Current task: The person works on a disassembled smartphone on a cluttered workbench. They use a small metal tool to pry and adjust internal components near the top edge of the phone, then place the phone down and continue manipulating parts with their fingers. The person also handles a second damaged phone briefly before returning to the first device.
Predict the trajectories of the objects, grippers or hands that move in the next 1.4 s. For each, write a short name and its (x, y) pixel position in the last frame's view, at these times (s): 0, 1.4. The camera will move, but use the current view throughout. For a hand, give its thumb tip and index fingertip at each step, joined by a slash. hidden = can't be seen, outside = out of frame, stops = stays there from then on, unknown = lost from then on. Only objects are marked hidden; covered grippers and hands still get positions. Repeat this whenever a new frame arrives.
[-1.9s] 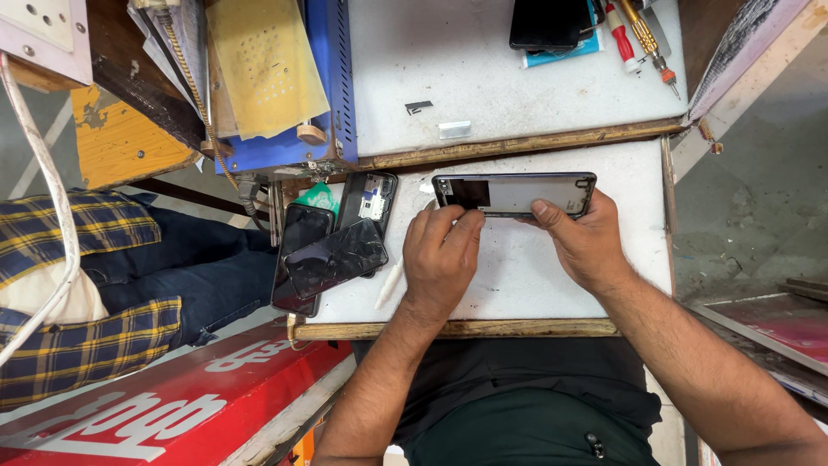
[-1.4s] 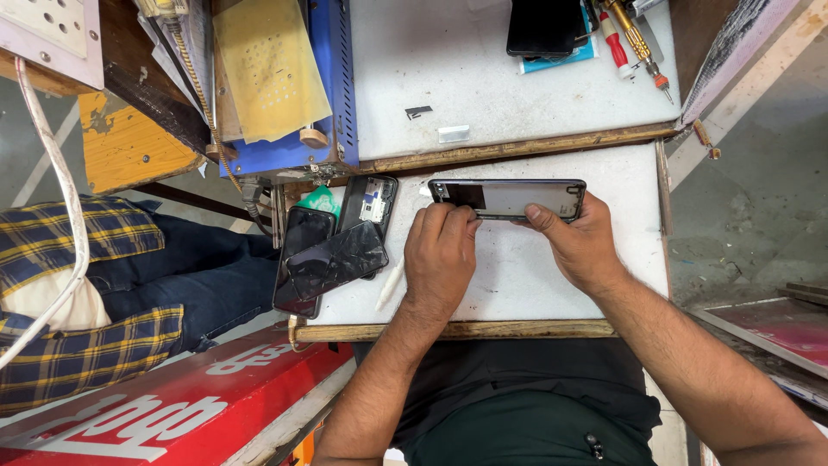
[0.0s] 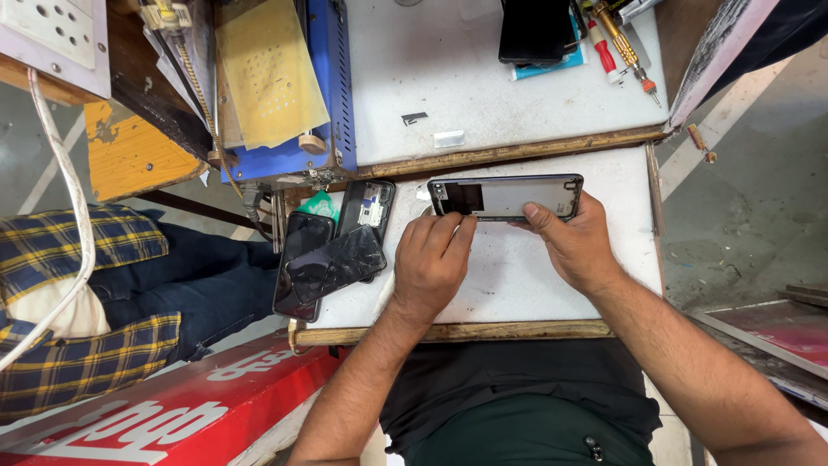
right hand: (532, 207)/(526, 191) (520, 192)/(514, 176)

